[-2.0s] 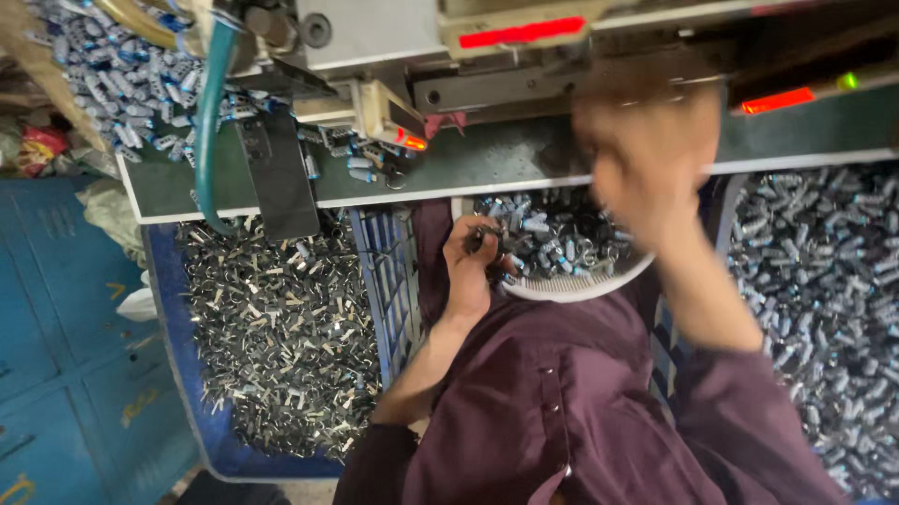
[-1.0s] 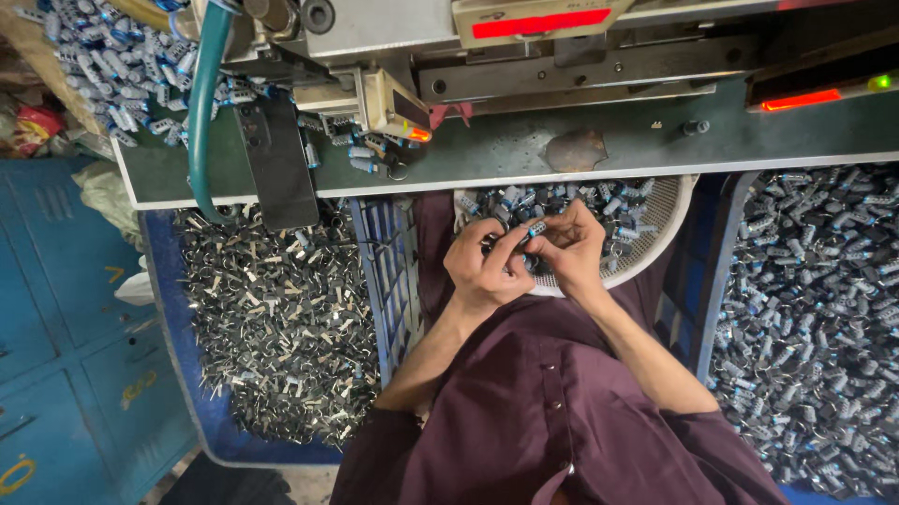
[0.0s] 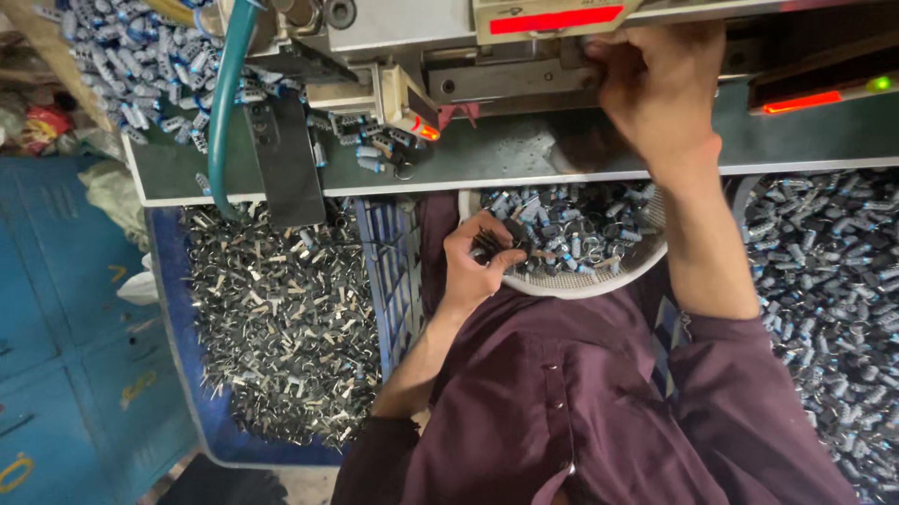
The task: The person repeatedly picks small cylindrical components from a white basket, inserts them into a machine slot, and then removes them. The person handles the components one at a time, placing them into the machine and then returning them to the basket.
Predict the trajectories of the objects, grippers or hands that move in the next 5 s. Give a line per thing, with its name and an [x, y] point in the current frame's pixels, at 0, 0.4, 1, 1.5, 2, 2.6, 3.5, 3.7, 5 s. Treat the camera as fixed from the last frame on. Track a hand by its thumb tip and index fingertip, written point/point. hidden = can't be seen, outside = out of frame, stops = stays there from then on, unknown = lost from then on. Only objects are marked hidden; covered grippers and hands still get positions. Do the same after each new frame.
bunch of black metal clips: [486, 247] [496, 250] [494, 250] [469, 256] [485, 252] [485, 246] [509, 243] [507, 239] [495, 245]
small grey-blue cylindrical component: hidden [530, 233] [536, 233] [597, 203] [611, 86] hidden hidden hidden hidden
left hand: [521, 253]/[503, 242] [515, 252]/[502, 229] [518, 246]/[515, 230] [495, 254]/[499, 238] [516, 253]/[508, 246] [515, 242]/[505, 236] [529, 247]/[523, 221] [528, 242]/[523, 223] [512, 245]/[518, 237]
right hand: [628, 52]/[606, 45] [534, 239]/[533, 222] [554, 222]/[556, 225] [588, 213]/[619, 188] [618, 91]/[632, 87] [629, 32]/[616, 34] [562, 230]/[553, 220] [559, 223]/[565, 221] [529, 232]/[529, 213]

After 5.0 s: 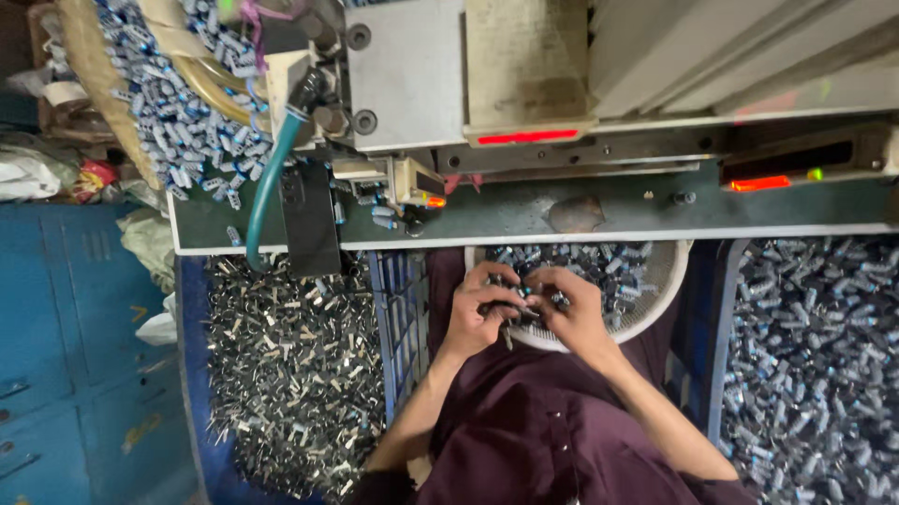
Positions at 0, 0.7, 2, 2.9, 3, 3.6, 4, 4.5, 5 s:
bunch of black metal clips: [497, 309] [506, 303] [385, 349] hidden hidden hidden hidden hidden hidden
small grey-blue cylindrical component: hidden hidden hidden hidden hidden hidden hidden [543, 279] [568, 261]
left hand: [514, 309]/[519, 301] [521, 297]/[519, 286] [321, 376]/[332, 365] [533, 283]/[531, 273] [535, 287]/[533, 277] [504, 272]/[520, 275] [508, 280]/[510, 284] [526, 291]/[522, 284] [403, 356]/[425, 347]
right hand: [530, 296]/[530, 279] [539, 286]/[549, 271] [575, 264]/[553, 253] [554, 285]/[548, 271] [558, 282]/[559, 268] [612, 123]/[606, 124] [560, 260]/[549, 245] [543, 280]/[553, 269] [561, 267]/[595, 246]

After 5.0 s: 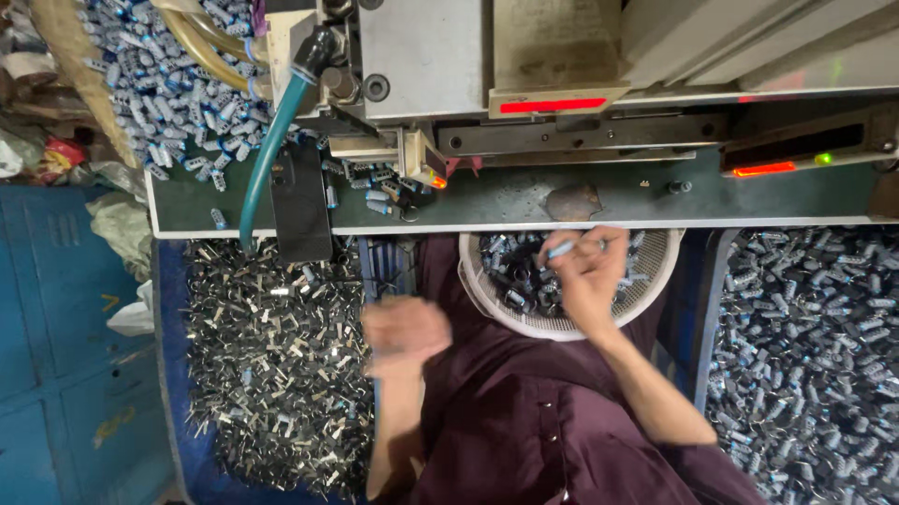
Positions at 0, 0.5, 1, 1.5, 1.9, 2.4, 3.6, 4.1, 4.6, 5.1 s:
small grey-blue cylindrical component: hidden hidden hidden hidden [559, 272] [585, 253] hidden hidden hidden hidden
left hand: [395, 344]/[417, 335] [455, 295]/[487, 294] [515, 271]/[513, 266] [544, 266]/[539, 263] [542, 289]/[542, 278] [514, 295]/[512, 276] [520, 294]/[517, 284] [520, 290]/[517, 282] [557, 275]/[539, 262] [543, 287]/[544, 270]
right hand: [553, 256]/[588, 235] [596, 102]/[583, 102] [569, 261]/[558, 250] [559, 271]/[560, 254] [557, 276]/[574, 258] [578, 260]/[599, 241] [543, 277]/[565, 264] [592, 125]/[601, 129] [620, 140]/[594, 138] [560, 273]/[562, 264]

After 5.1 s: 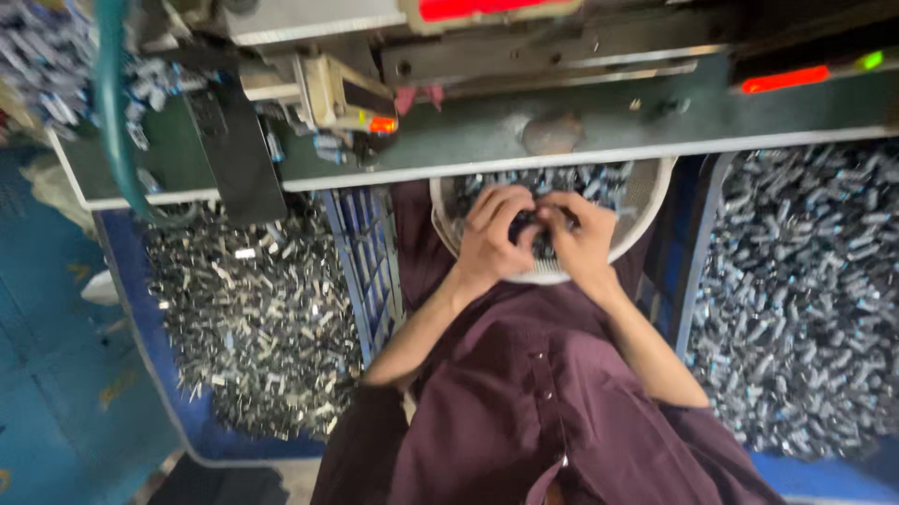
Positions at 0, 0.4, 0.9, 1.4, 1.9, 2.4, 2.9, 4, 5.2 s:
left hand: [526, 226]/[525, 208] [510, 235]/[517, 215] [482, 217]/[490, 219] [489, 207]/[496, 216] [502, 221]/[503, 209] [364, 296]/[374, 295] [518, 244]/[517, 238] [481, 220]/[494, 202] [486, 224]/[486, 216]
right hand: [544, 209]/[546, 198] [536, 208]/[554, 197] [611, 15]/[594, 12] [549, 173]/[553, 150] [536, 204]/[550, 191] [546, 198]/[556, 184] [594, 4]/outside [516, 232]/[507, 206] [558, 157]/[582, 151]

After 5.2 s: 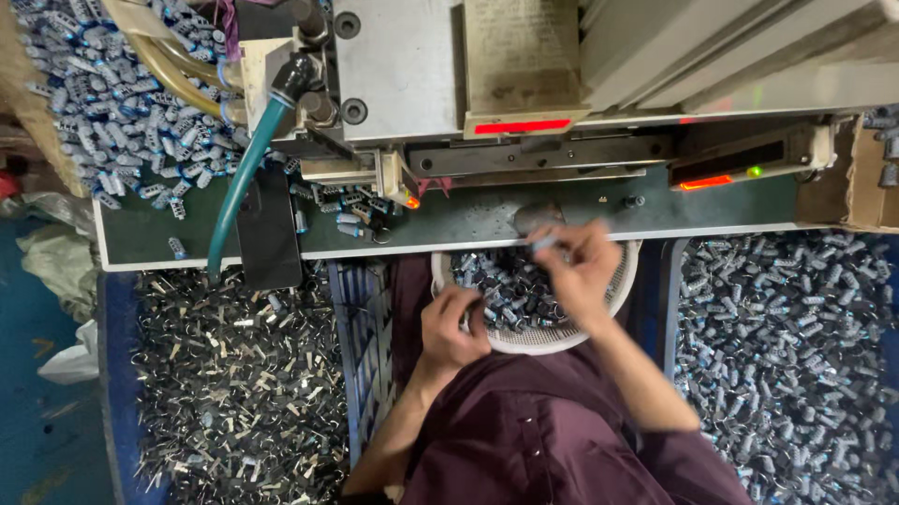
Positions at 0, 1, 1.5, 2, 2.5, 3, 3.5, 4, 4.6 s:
left hand: [480, 303]/[481, 295] [478, 283]/[480, 279] [496, 305]/[499, 293] [521, 305]/[524, 285] [513, 296]/[503, 279] [497, 315]/[503, 306] [491, 306]/[486, 296] [484, 303]/[479, 293] [496, 307]/[491, 290]
right hand: [543, 246]/[562, 242] [531, 290]/[527, 281] [527, 308]/[522, 288] [533, 289]/[544, 277] [527, 295]/[531, 284] [535, 278]/[546, 273] [558, 136]/[556, 131] [502, 295]/[496, 275] [513, 306]/[509, 291]

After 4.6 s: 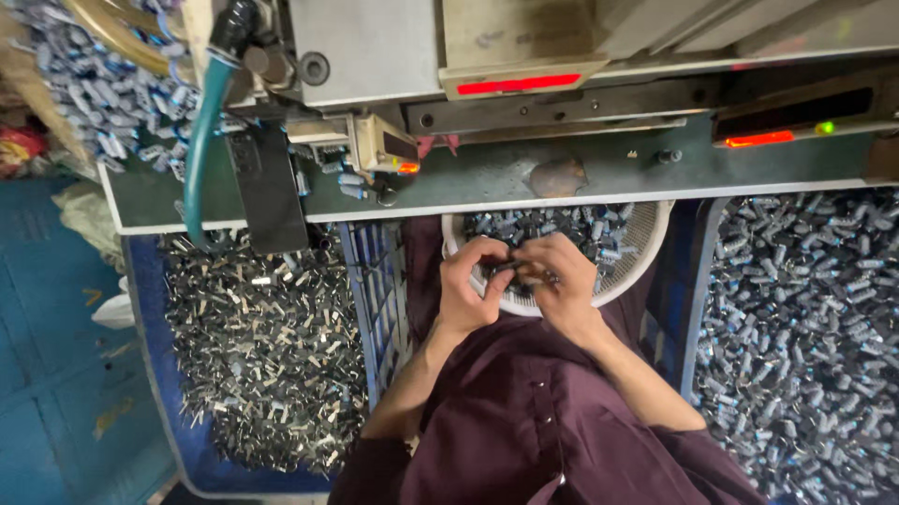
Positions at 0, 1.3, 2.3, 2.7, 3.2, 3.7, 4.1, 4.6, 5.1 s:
small grey-blue cylindrical component: hidden hidden [554, 254] [535, 268] [572, 234] [532, 259] [532, 274] stops
black clips with metal prongs: hidden hidden hidden [492, 300] [440, 261] [475, 277] [488, 301] [484, 296] [501, 305]
left hand: [509, 269]/[504, 252] [480, 254]/[474, 251] [534, 265]/[528, 250] [525, 286]/[514, 284] [497, 279]/[472, 277] [522, 257]/[538, 244] [511, 275]/[537, 259] [509, 271]/[531, 258] [524, 273]/[541, 256]
right hand: [528, 266]/[524, 252] [548, 244]/[528, 229] [559, 256]/[566, 245] [539, 268]/[554, 254] [563, 251]/[578, 229] [543, 254]/[552, 248] [532, 264]/[523, 266] [537, 265]/[530, 254] [539, 263]/[526, 268]

